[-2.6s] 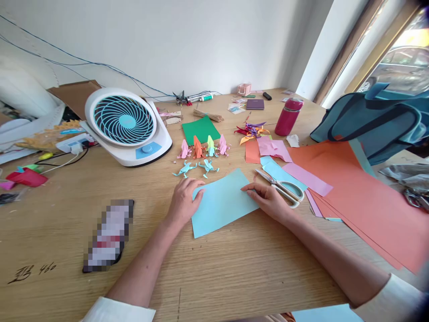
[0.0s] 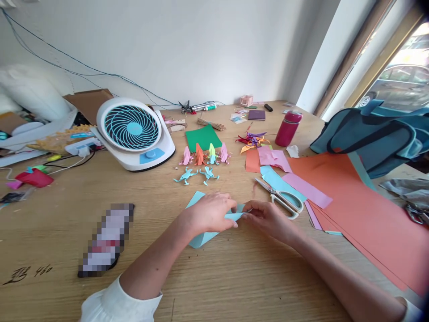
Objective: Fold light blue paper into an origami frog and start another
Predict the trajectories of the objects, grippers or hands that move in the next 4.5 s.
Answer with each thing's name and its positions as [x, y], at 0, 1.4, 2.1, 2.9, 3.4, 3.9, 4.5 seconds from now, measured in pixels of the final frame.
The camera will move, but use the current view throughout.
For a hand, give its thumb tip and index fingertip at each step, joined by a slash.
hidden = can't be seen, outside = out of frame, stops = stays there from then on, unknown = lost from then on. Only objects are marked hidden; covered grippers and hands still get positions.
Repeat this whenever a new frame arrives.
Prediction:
light blue paper sheet: [206, 231] [226, 222] [229, 229] [235, 224] [235, 225] [236, 227] [239, 226]
left hand: [236, 226]/[236, 216] [242, 204]/[239, 208] [242, 204]/[244, 208] [239, 205]/[235, 211] [237, 204]/[239, 206] [239, 207]/[242, 208] [239, 207]/[243, 209]
right hand: [242, 215]/[243, 218] [259, 206]/[253, 204] [262, 199]/[259, 206] [264, 199]/[260, 201] [263, 200]/[260, 200] [265, 198]/[262, 201] [266, 197]/[267, 204]

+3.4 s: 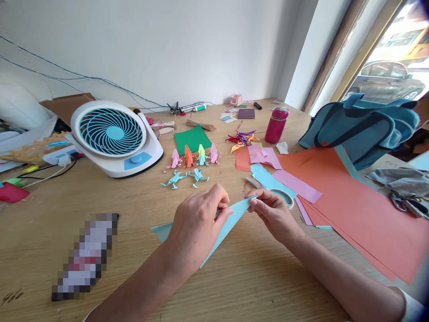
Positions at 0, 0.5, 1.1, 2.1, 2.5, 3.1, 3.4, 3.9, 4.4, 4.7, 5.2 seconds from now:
light blue paper sheet: [222, 230] [222, 231] [225, 230] [226, 228] [226, 224] [216, 230] [217, 229] [215, 228] [208, 219] [195, 240] [201, 236]
left hand: [223, 207]/[224, 209] [225, 209]/[227, 211] [225, 210]/[228, 212] [224, 208]/[228, 210] [223, 208]/[227, 208] [226, 207]/[226, 209] [225, 210]/[222, 211] [222, 208]/[218, 212] [205, 210]/[205, 218] [197, 223]/[200, 232] [209, 220]/[210, 225]
right hand: [250, 200]/[247, 200] [251, 198]/[250, 201] [252, 198]/[254, 204] [253, 197]/[255, 205] [254, 197]/[256, 205] [255, 195]/[257, 203] [256, 194]/[260, 204] [255, 195]/[258, 205] [241, 212]/[243, 216] [237, 236]/[238, 241] [241, 237]/[235, 240]

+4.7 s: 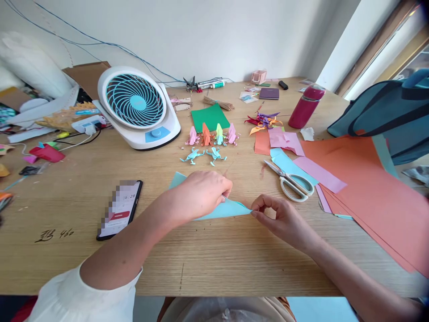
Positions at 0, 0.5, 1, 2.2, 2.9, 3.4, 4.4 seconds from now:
light blue paper sheet: [214, 209] [218, 208] [219, 205] [205, 194] stops
left hand: [218, 195]/[221, 203] [226, 195]/[226, 200] [227, 195]/[231, 193] [232, 222]/[233, 206] [234, 222]/[241, 205] [229, 224]/[249, 213] [236, 230]/[247, 213]
right hand: [254, 212]/[255, 216] [256, 214]/[251, 215] [254, 215]/[241, 213] [261, 206]/[248, 203] [266, 231]/[251, 221] [265, 230]/[250, 222] [267, 230]/[254, 228]

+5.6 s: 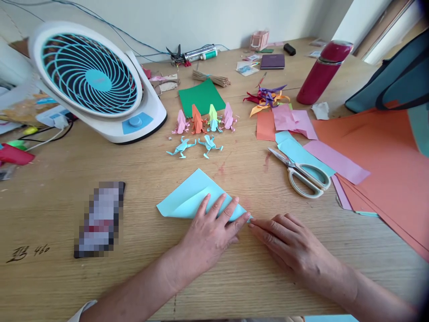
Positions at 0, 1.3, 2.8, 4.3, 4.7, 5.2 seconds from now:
left hand: [238, 237]/[249, 215] [236, 238]/[245, 215] [236, 240]/[236, 217] [230, 220]/[231, 217] [227, 219]/[231, 215] [225, 222]/[229, 222]
right hand: [267, 246]/[247, 229] [260, 243]/[250, 239] [249, 234]/[240, 234] [250, 228]/[241, 228] [240, 209]/[237, 213] [229, 203]/[220, 194]

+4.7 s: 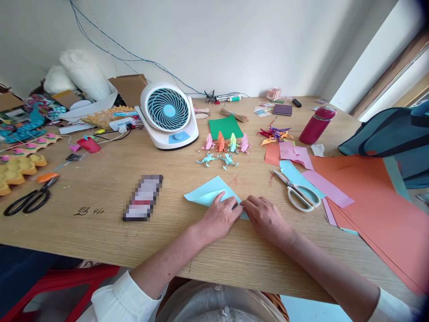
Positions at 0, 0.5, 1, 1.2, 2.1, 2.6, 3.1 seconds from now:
left hand: [236, 214]/[239, 213] [235, 216]/[237, 217] [233, 223]/[242, 217] [232, 225]/[241, 219] [234, 233]/[240, 217] [222, 232]/[225, 216] [203, 228]/[205, 214]
right hand: [247, 208]/[244, 211] [239, 204]/[232, 197] [240, 205]/[232, 194] [241, 207]/[232, 193] [240, 205]/[231, 193] stops

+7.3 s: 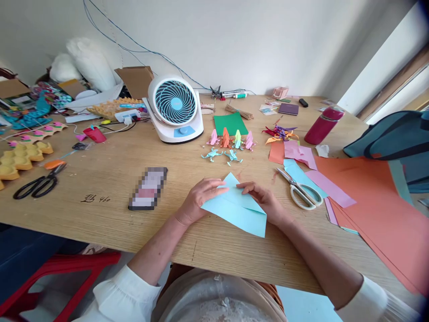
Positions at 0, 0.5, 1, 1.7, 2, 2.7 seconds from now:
light blue paper sheet: [236, 206] [233, 201] [233, 200] [238, 196] [249, 187] [284, 241]
left hand: [220, 199]/[229, 189] [219, 206]/[227, 204] [217, 207]/[222, 207] [219, 197]/[222, 198] [225, 196]/[225, 200] [267, 210]/[264, 201]
right hand: [244, 200]/[243, 196] [259, 222]/[244, 215] [263, 223]/[247, 218] [262, 204]/[262, 207] [271, 195]/[269, 198] [266, 206]/[254, 201]

